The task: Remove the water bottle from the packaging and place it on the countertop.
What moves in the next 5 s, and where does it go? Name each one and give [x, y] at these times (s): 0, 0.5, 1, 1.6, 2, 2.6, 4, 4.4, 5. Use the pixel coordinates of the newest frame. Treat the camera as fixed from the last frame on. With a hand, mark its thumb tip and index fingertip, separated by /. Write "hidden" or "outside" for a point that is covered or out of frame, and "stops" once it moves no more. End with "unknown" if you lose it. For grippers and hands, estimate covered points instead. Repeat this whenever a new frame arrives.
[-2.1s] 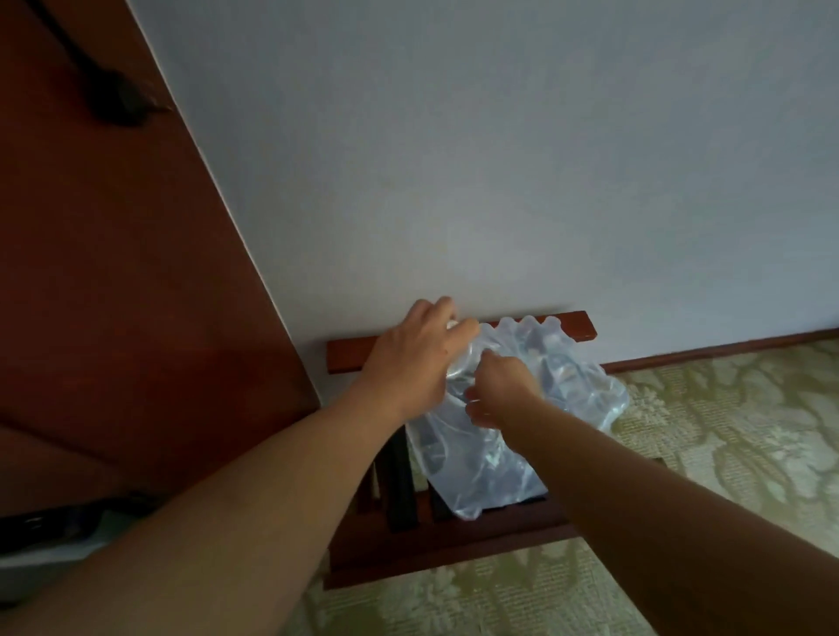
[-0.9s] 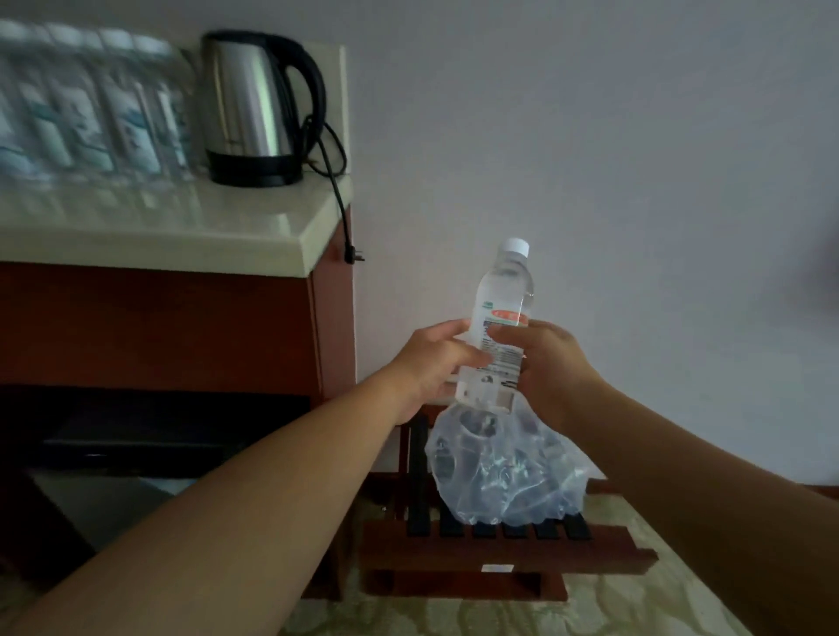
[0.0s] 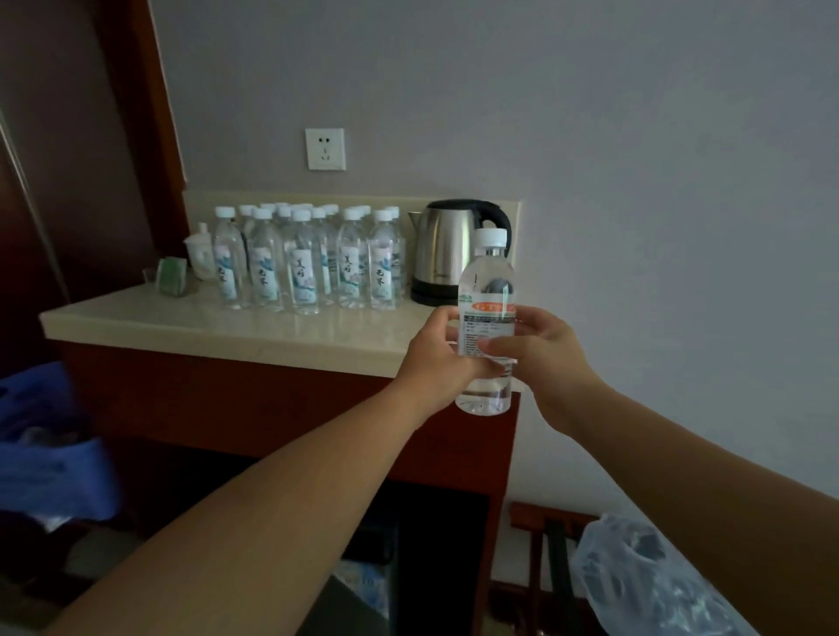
clear water bottle with white cap: [486, 324] [359, 294] [340, 272] [334, 260] [338, 263] [341, 264] [331, 263] [331, 263] hidden
left hand: [508, 365]/[481, 317] [384, 333]/[364, 290] [362, 303]/[348, 274] [349, 303]/[327, 288] [338, 305]/[329, 287] [343, 305]/[329, 280] [358, 303]/[363, 298] [454, 318]/[459, 308] [651, 375]/[651, 362]
right hand: [480, 351]/[486, 314] [362, 323]/[371, 287] [345, 297]/[343, 268] [330, 301]/[340, 283] [348, 308]/[356, 294] [337, 306]/[351, 296] [394, 314]/[404, 306] [503, 340]/[515, 338] [696, 391]/[710, 393]

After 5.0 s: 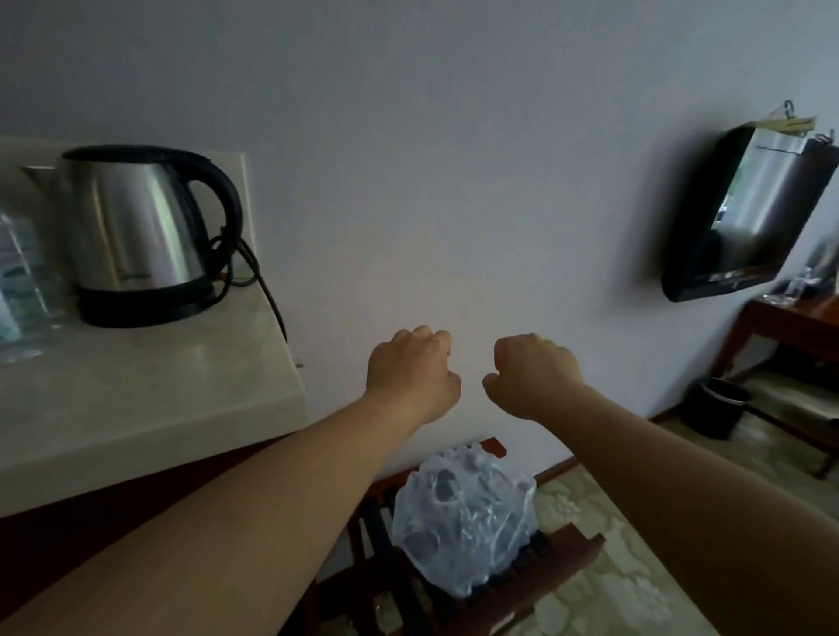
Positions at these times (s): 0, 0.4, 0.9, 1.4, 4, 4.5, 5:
clear plastic packaging wrap: [464, 517] [464, 517] [464, 517] [464, 517] [477, 521] [481, 539] [483, 518]
left hand: [452, 360]/[447, 343] [476, 335]/[470, 326] [482, 343]/[478, 336] [480, 396]/[474, 392] unknown
right hand: [490, 363]/[498, 359] [507, 340]/[514, 340] [498, 347]/[505, 345] [496, 389]/[498, 385] [512, 486]/[504, 472] [518, 481]/[515, 480] [518, 472]/[519, 468]

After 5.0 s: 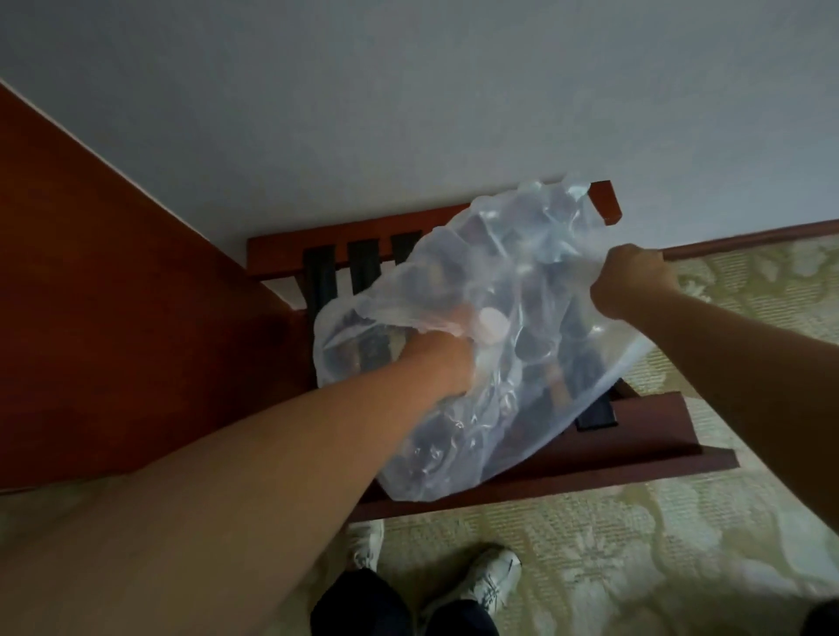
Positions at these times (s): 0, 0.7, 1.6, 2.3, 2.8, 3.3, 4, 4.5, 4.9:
clear water bottle with white cap: [475, 351] [436, 323] [156, 51] hidden hidden hidden hidden hidden hidden
clear plastic packaging wrap: [492, 344] [440, 362] [440, 362] [440, 362] [440, 362] [440, 362] hidden hidden hidden
left hand: [458, 352]/[453, 326] [438, 346]/[449, 285] [156, 22]/outside unknown
right hand: [612, 284]/[621, 273] [472, 305]/[441, 265] [172, 218]/[165, 116] unknown

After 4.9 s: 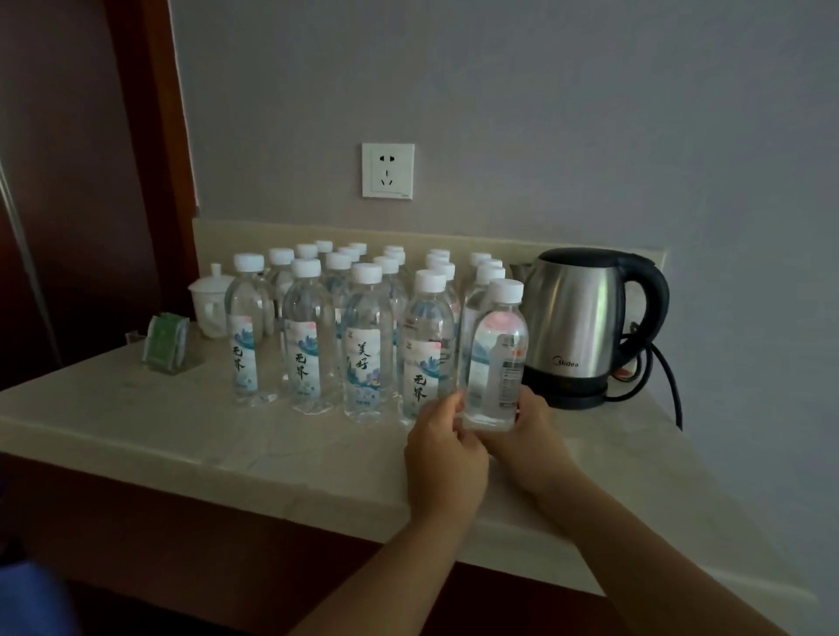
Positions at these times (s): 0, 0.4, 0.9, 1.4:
right hand: [459, 432]/[471, 397] [505, 440]/[498, 393] [472, 431]/[495, 401] [476, 435]/[500, 414]

